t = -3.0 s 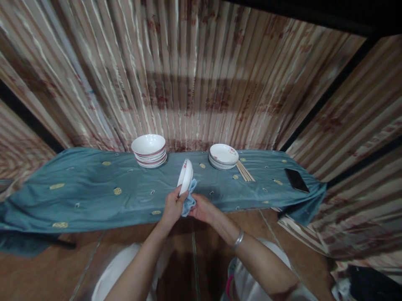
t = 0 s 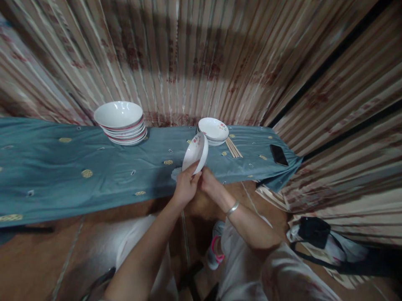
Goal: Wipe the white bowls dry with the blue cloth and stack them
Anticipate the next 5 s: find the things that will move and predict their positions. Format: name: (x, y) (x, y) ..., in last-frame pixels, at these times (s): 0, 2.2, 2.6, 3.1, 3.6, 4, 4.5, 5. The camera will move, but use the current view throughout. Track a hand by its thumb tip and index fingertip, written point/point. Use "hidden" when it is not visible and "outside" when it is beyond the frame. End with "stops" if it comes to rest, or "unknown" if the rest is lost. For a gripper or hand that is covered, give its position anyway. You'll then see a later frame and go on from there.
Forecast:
light blue cloth: (177, 174) (210, 185) (207, 159) (192, 151) (175, 162) (196, 178) (221, 172) (216, 169)
shallow white floral dish: (195, 155) (191, 164) (191, 164) (191, 164) (193, 163) (192, 164) (192, 164) (195, 148)
left hand: (200, 172)/(203, 162) (181, 175)/(177, 166) (182, 175)/(177, 164) (181, 175)/(175, 164) (181, 176)/(179, 169) (180, 173)/(179, 166) (181, 173)/(176, 168) (184, 161)/(178, 157)
right hand: (192, 162)/(189, 165) (204, 171)/(208, 178) (202, 158)/(208, 159) (184, 153)/(187, 148) (171, 167)/(166, 166) (195, 182)/(190, 181) (217, 165)/(222, 173) (217, 155)/(213, 162)

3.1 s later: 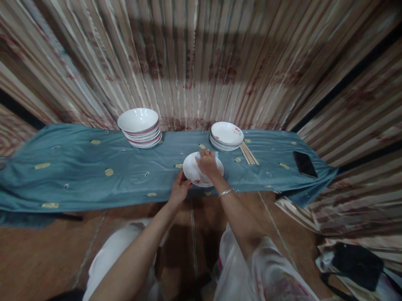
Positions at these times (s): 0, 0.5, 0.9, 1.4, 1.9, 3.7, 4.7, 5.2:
light blue cloth: (204, 156) (186, 166) (206, 184) (234, 179) (228, 176) (211, 166) (159, 148) (154, 142)
shallow white floral dish: (202, 169) (204, 168) (203, 169) (203, 168) (207, 152) (227, 133) stops
left hand: (191, 179)/(187, 168) (191, 181)/(190, 173) (190, 178)/(190, 170) (192, 177)/(187, 172) (195, 166)/(189, 161) (201, 157)/(204, 161) unknown
right hand: (196, 157)/(199, 152) (181, 171)/(178, 169) (205, 188)/(200, 187) (229, 171)/(235, 180) (229, 161)/(226, 168) (221, 151)/(211, 154) (151, 129)/(155, 129) (150, 128)/(148, 126)

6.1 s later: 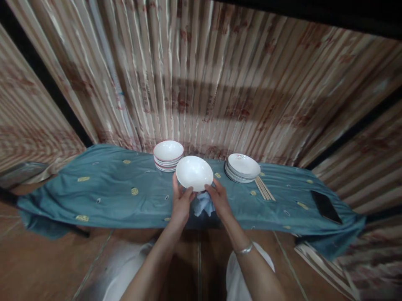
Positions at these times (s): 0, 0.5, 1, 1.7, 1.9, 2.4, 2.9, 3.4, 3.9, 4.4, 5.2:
light blue cloth: (203, 204) (215, 189) (211, 193) (205, 187) (207, 181) (212, 197) (208, 191) (212, 195) (212, 201) (208, 187) (214, 197)
deep white floral bowl: (194, 173) (211, 190) (215, 194) (215, 193) (215, 192) (215, 192) (216, 192) (215, 193) (216, 193) (218, 197) (218, 196)
left hand: (193, 187)/(175, 173) (206, 199)/(192, 184) (209, 196)/(203, 185) (210, 196)/(202, 185) (210, 198)/(202, 185) (210, 195)/(203, 185) (211, 197)/(205, 185) (211, 199)/(203, 185) (211, 197)/(204, 185) (214, 205)/(205, 189) (213, 203)/(202, 189)
right hand: (205, 185)/(204, 178) (219, 189)/(216, 180) (216, 197)/(211, 189) (206, 187)/(204, 184) (211, 182)/(208, 180) (215, 200)/(211, 200) (207, 194)/(204, 192) (215, 197)/(211, 194) (211, 204)/(206, 203) (210, 193)/(209, 182) (218, 199)/(214, 192)

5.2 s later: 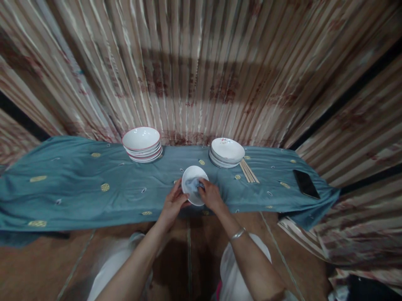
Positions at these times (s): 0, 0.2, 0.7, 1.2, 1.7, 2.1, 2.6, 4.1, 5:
light blue cloth: (195, 186) (191, 184) (187, 179) (207, 174) (205, 184) (196, 185) (191, 174) (190, 174) (203, 176)
deep white floral bowl: (195, 185) (196, 183) (200, 183) (205, 186) (197, 179) (197, 177) (198, 177) (196, 178) (198, 180)
left hand: (190, 192)/(181, 178) (190, 191)/(183, 177) (194, 191)/(190, 179) (199, 195)/(194, 177) (194, 187)/(185, 173) stops
right hand: (199, 187)/(196, 180) (194, 188)/(192, 178) (191, 182)/(188, 178) (211, 174)/(209, 169) (211, 185)/(209, 186) (197, 191)/(190, 188) (193, 175)/(191, 167) (193, 173)/(190, 168) (209, 175)/(206, 171)

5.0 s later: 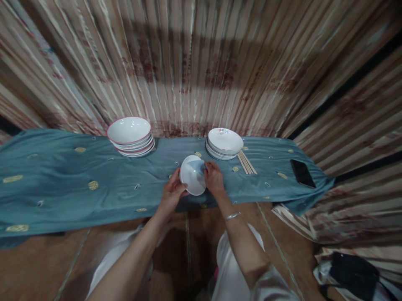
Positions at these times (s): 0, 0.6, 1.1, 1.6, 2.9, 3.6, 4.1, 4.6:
light blue cloth: (200, 170) (199, 184) (186, 173) (187, 173) (213, 164) (199, 166) (182, 171) (199, 171)
deep white floral bowl: (193, 175) (192, 175) (194, 174) (192, 174) (192, 179) (183, 180) (180, 188) (180, 177)
left hand: (189, 183)/(180, 168) (186, 181)/(180, 167) (187, 181)/(181, 167) (183, 184)/(179, 168) (176, 178)/(181, 177) (176, 182)/(179, 180) (172, 185)/(175, 184) (166, 177)/(173, 169)
right hand: (205, 169)/(203, 164) (206, 188)/(201, 188) (186, 180)/(180, 173) (183, 185)/(180, 184) (212, 167)/(209, 165) (199, 175)/(195, 160) (180, 185)/(180, 166) (192, 187)/(201, 169)

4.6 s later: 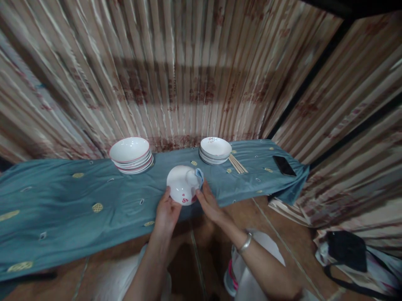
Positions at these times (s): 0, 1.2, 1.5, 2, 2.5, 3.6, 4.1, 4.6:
light blue cloth: (199, 176) (195, 182) (195, 183) (205, 168) (203, 175) (197, 171) (203, 167) hidden
deep white floral bowl: (183, 185) (186, 181) (189, 177) (202, 184) (183, 181) (193, 183) (191, 180) (183, 179)
left hand: (171, 186)/(175, 178) (177, 179)/(179, 179) (183, 180)/(181, 181) (198, 185)/(197, 190) (172, 181)/(175, 175) (190, 182)/(190, 187) (181, 179)/(184, 178) (170, 179)/(176, 173)
right hand: (196, 191)/(200, 174) (192, 198)/(197, 177) (189, 204)/(190, 182) (212, 168)/(205, 161) (198, 178)/(196, 174) (199, 180)/(196, 166) (207, 171)/(198, 166) unknown

